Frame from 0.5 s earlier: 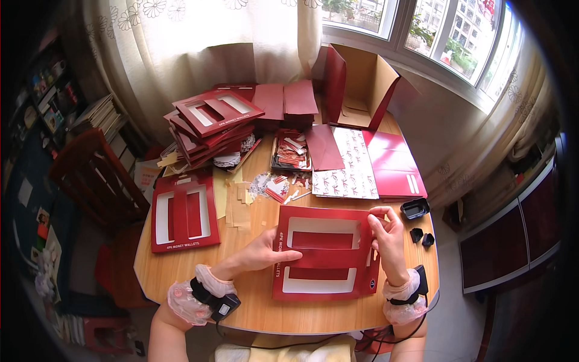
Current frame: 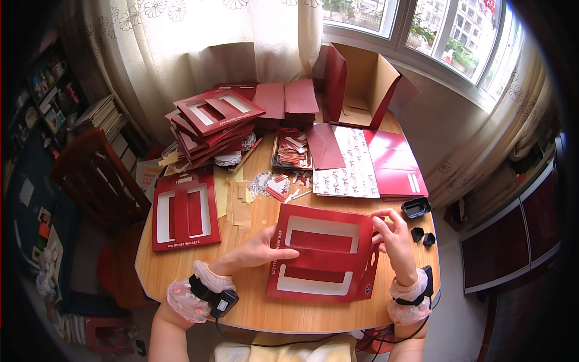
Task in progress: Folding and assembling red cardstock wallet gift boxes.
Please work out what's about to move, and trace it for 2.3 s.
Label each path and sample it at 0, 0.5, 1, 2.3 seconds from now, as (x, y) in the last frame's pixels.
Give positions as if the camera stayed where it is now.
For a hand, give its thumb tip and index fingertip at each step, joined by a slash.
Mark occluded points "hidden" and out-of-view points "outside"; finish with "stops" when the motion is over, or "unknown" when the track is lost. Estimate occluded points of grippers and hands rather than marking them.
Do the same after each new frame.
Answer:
red cardstock wallet gift box with window: (320, 255) (314, 236) (310, 231) (182, 210)
left hand: (297, 255)/(301, 228) (288, 233)/(289, 215) (284, 223)/(286, 211) (150, 211)/(141, 201)
right hand: (374, 218)/(373, 216) (355, 237)/(360, 219) (351, 247)/(357, 218) (345, 240)/(342, 232)

